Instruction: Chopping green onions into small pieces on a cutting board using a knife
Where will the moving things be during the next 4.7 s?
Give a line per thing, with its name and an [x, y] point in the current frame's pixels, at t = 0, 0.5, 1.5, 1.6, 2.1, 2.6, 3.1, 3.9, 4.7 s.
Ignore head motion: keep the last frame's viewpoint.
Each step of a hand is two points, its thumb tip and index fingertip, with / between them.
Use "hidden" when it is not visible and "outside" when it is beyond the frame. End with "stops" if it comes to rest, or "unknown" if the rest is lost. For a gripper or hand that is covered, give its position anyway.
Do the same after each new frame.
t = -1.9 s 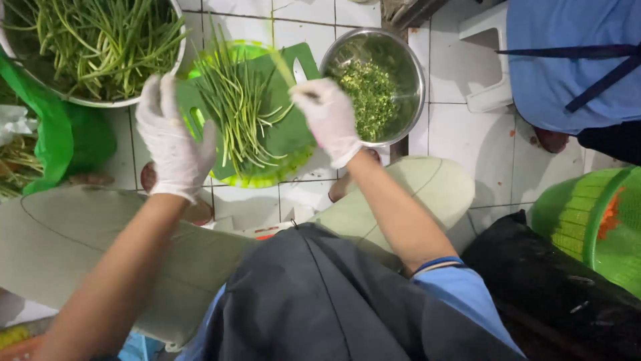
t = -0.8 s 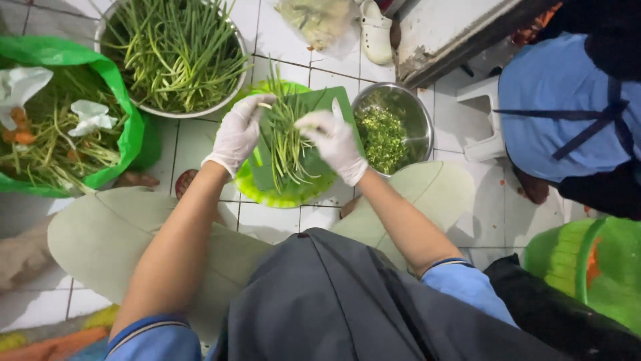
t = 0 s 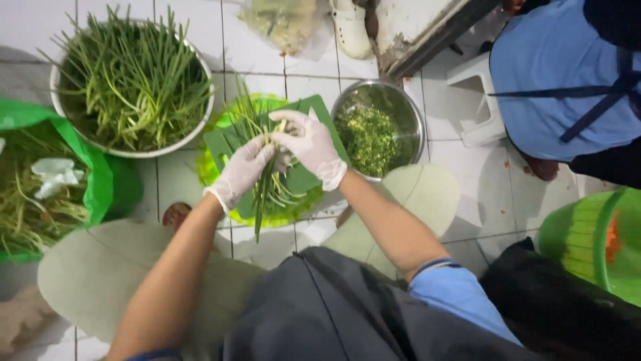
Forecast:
bunch of green onions: [267, 165] [258, 172] [226, 146] [229, 149] [228, 157] [217, 164] [242, 171] [249, 157] [248, 158]
left hand: [282, 149]/[283, 137] [270, 146]/[272, 139] [232, 152]/[231, 142] [237, 149]/[232, 136] [236, 155]/[237, 135] [210, 121]/[227, 147] [242, 137]/[246, 146] [263, 151]/[268, 136] [257, 136]/[260, 139]
right hand: [272, 138]/[272, 116] [267, 139]/[262, 126] [280, 166]/[279, 164] [291, 154]/[288, 154] [256, 142]/[257, 140] [285, 181]/[289, 178] [317, 155]/[319, 152] [323, 155]/[319, 157] [256, 129]/[272, 99]

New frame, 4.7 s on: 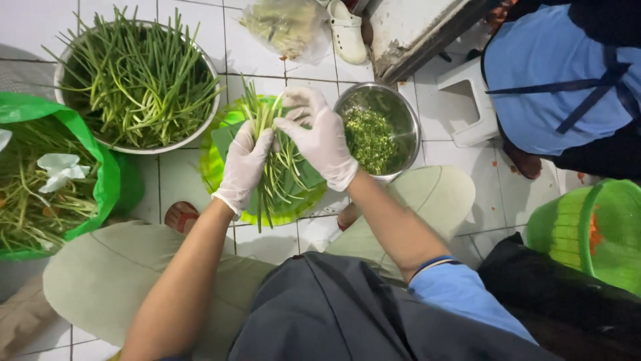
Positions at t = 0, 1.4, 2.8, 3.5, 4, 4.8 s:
bunch of green onions: [263, 150] [268, 161] [254, 155] [232, 151] [245, 149] [256, 158]
left hand: [271, 129]/[274, 132] [280, 142]/[283, 130] [259, 125]/[250, 115] [235, 126]/[225, 107] [244, 129]/[247, 123] [266, 146]/[270, 134]
right hand: [273, 121]/[289, 92] [278, 133]/[277, 125] [266, 174]/[272, 171] [315, 159]/[313, 158] [351, 125]/[350, 124] [266, 124]/[263, 121]

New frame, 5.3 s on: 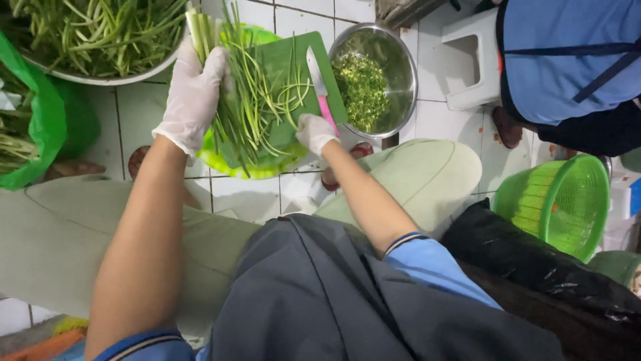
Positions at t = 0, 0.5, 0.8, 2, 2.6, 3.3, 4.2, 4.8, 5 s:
bunch of green onions: [217, 80] [245, 80] [273, 108] [245, 105] [208, 85] [226, 88] [230, 98] [193, 90] [206, 102]
left hand: [221, 55]/[220, 27] [277, 77]/[259, 26] [301, 102]/[299, 87] [264, 84]/[266, 70] [214, 59]/[211, 40] [236, 40]/[221, 37] [215, 67]/[216, 49] [186, 53]/[185, 35] [205, 64]/[204, 43]
right hand: [304, 132]/[303, 133] [363, 104]/[362, 109] [294, 90]/[296, 93] [256, 60]/[237, 27] [279, 118]/[286, 111] [387, 63]/[388, 57] [275, 84]/[270, 83] [290, 125]/[285, 127] [314, 98]/[313, 95]

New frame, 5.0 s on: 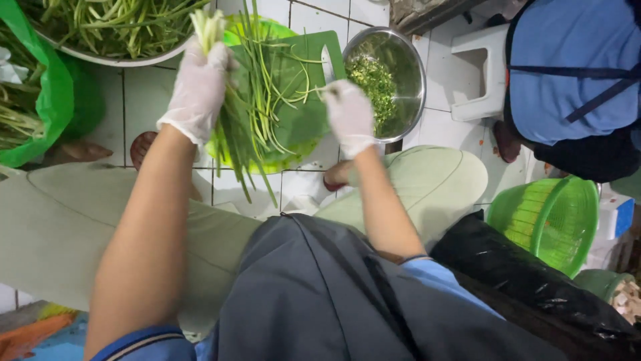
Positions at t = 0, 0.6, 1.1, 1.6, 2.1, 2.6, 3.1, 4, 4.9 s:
bunch of green onions: [220, 90] [257, 85] [256, 86] [277, 115] [220, 73] [198, 90] [187, 88] [226, 102] [211, 75]
left hand: [223, 51]/[223, 29] [234, 45]/[246, 43] [263, 55]/[262, 26] [292, 100]/[302, 88] [228, 59]/[214, 31] [200, 67]/[188, 52] [184, 50]/[148, 33] [235, 76]/[223, 55] [236, 43]/[229, 16]
right hand: [328, 94]/[327, 92] [325, 110]/[324, 101] [338, 85]/[333, 60] [304, 67]/[299, 54] [281, 93]/[283, 57] [265, 220]/[261, 192] [264, 137]/[271, 134] [312, 117]/[314, 116] [413, 110]/[409, 109]

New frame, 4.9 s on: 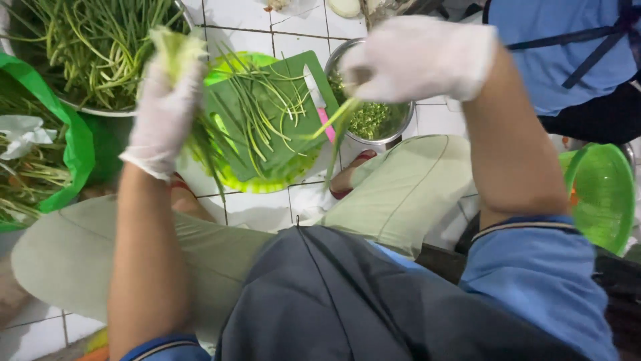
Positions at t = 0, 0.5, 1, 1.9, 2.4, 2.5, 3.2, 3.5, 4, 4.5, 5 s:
bunch of green onions: [187, 95] [227, 106] [224, 114] [234, 114] [233, 121] [236, 120] [179, 120] [180, 115] [193, 116] [198, 117] [213, 103]
left hand: [202, 63]/[195, 43] [206, 68]/[227, 84] [226, 75]/[229, 69] [236, 81]/[248, 88] [216, 69]/[227, 88] [220, 72]/[242, 81] [178, 73]/[177, 65] [179, 69]/[177, 64] [194, 74]/[185, 58] [197, 78]/[190, 62] [238, 93]/[229, 68]
right hand: [367, 91]/[366, 92] [236, 70]/[242, 62] [240, 39]/[230, 37] [231, 28]/[221, 21] [262, 54]/[262, 39] [236, 68]/[236, 68] [279, 139]/[280, 138] [273, 134]/[270, 136] [277, 141]/[279, 139] [319, 108]/[323, 110] [363, 109]/[369, 104]

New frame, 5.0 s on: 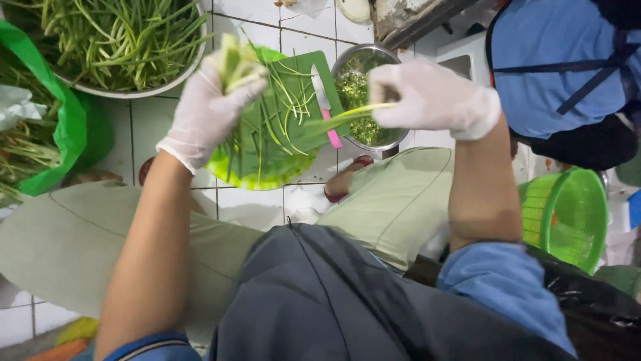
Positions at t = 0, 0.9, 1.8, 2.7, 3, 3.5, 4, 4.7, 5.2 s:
bunch of green onions: [236, 95] [246, 112] [250, 122] [192, 96] [194, 98] [193, 102] [203, 103] [248, 130] [243, 116]
left hand: [262, 88]/[256, 62] [251, 76]/[259, 66] [260, 88]/[263, 84] [199, 55]/[186, 43] [202, 55]/[193, 47] [203, 59]/[192, 45] [221, 70]/[211, 54] [272, 122]/[275, 106] [264, 102]/[264, 78]
right hand: [385, 117]/[390, 112] [260, 33]/[249, 29] [257, 61]/[241, 48] [284, 143]/[288, 145] [287, 129]/[288, 131] [285, 154]/[286, 142] [297, 132]/[299, 128] [277, 104]/[264, 69] [272, 57]/[265, 48]

